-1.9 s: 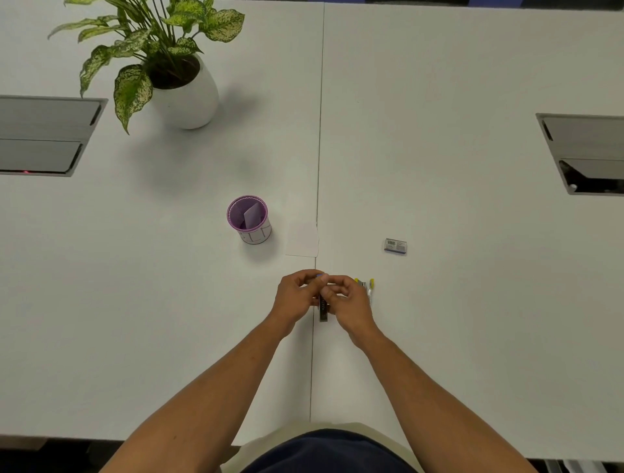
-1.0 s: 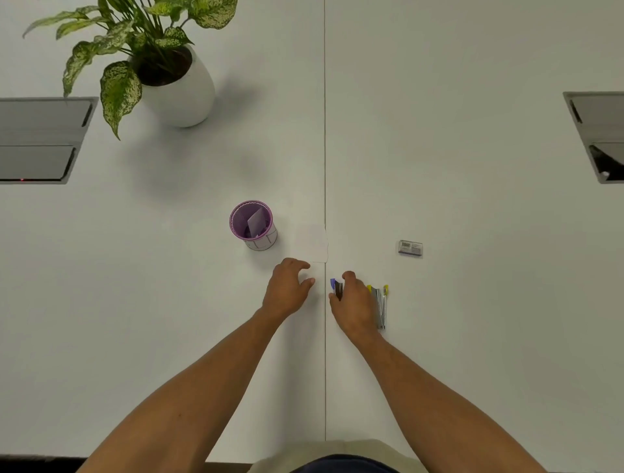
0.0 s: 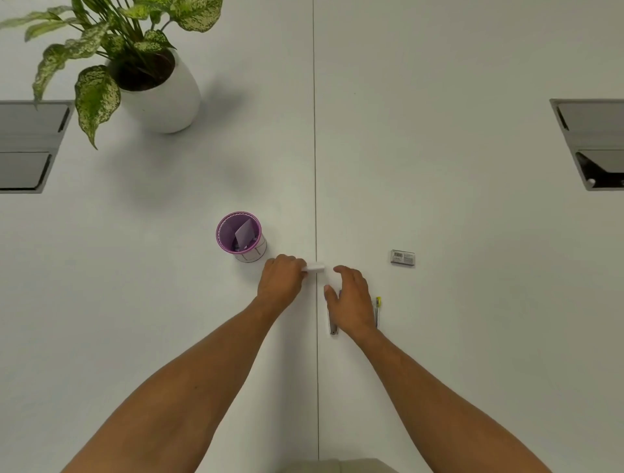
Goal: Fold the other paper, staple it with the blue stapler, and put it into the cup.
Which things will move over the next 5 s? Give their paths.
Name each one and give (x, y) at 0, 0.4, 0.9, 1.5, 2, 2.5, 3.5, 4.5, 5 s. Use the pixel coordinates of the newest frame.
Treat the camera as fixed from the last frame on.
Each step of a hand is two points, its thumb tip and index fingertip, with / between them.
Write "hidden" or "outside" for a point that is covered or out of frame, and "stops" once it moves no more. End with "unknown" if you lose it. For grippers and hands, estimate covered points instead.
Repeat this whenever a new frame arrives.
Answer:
small white paper: (310, 266) (330, 279) (340, 288) (344, 294) (342, 301) (341, 308) (312, 290) (311, 284) (323, 287)
left hand: (306, 268)/(303, 266) (330, 281)/(331, 274) (326, 272)/(329, 277) (328, 282)/(331, 276) (335, 282)/(336, 285) (328, 288)/(335, 290) (299, 283)/(300, 290) (298, 281)/(296, 282) (310, 282)/(309, 285)
right hand: (327, 285)/(336, 269) (338, 270)/(335, 270) (349, 282)/(352, 269) (353, 281)/(351, 273) (347, 284)/(348, 282) (351, 290)/(342, 292) (336, 302)/(347, 296) (335, 311)/(330, 298) (331, 305)/(323, 300)

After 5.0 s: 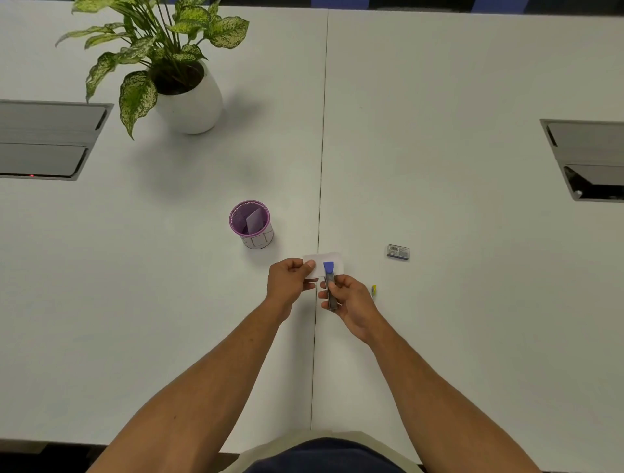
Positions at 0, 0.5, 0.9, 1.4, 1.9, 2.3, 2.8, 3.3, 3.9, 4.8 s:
blue stapler: (331, 285) (330, 286) (330, 286) (332, 291) (328, 297) (329, 297) (330, 308) stops
small white paper: (323, 265) (327, 266) (326, 266) (315, 262) (308, 264) (306, 275) (325, 284) (330, 289) (332, 290) (330, 284)
left hand: (311, 263)/(310, 267) (315, 263)/(315, 271) (315, 264)/(316, 270) (305, 264)/(303, 261) (296, 266)/(300, 260) (296, 278)/(303, 271) (305, 285)/(311, 281) (318, 278)/(320, 274) (317, 276)/(320, 282) (320, 275)/(317, 270)
right hand: (329, 284)/(323, 280) (328, 274)/(322, 281) (328, 274)/(321, 282) (328, 281)/(333, 280) (323, 297)/(335, 280) (322, 303)/(337, 284) (346, 269)/(330, 281) (339, 286)/(341, 280) (350, 282)/(343, 279) (337, 284)/(340, 278)

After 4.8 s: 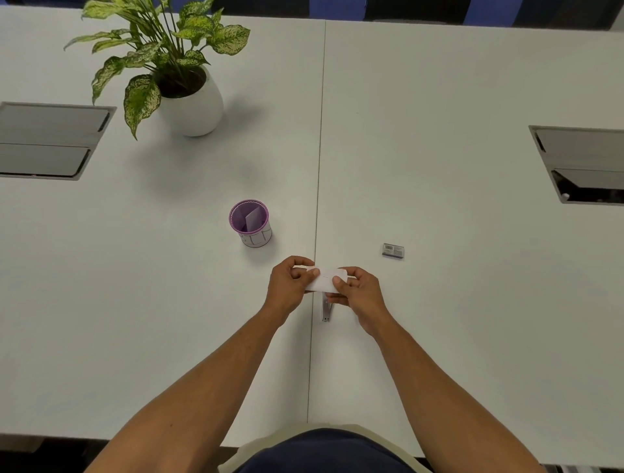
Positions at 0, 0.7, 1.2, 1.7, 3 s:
small white paper: (327, 279) (301, 251) (268, 214) (252, 217) (256, 226)
left hand: (317, 270)/(314, 265) (252, 240)/(253, 240) (234, 216)/(224, 208) (232, 219)/(230, 208) (239, 217)/(230, 215)
right hand: (333, 279)/(335, 273) (312, 253)/(313, 247) (278, 213)/(283, 205) (255, 210)/(264, 202) (263, 218)/(264, 215)

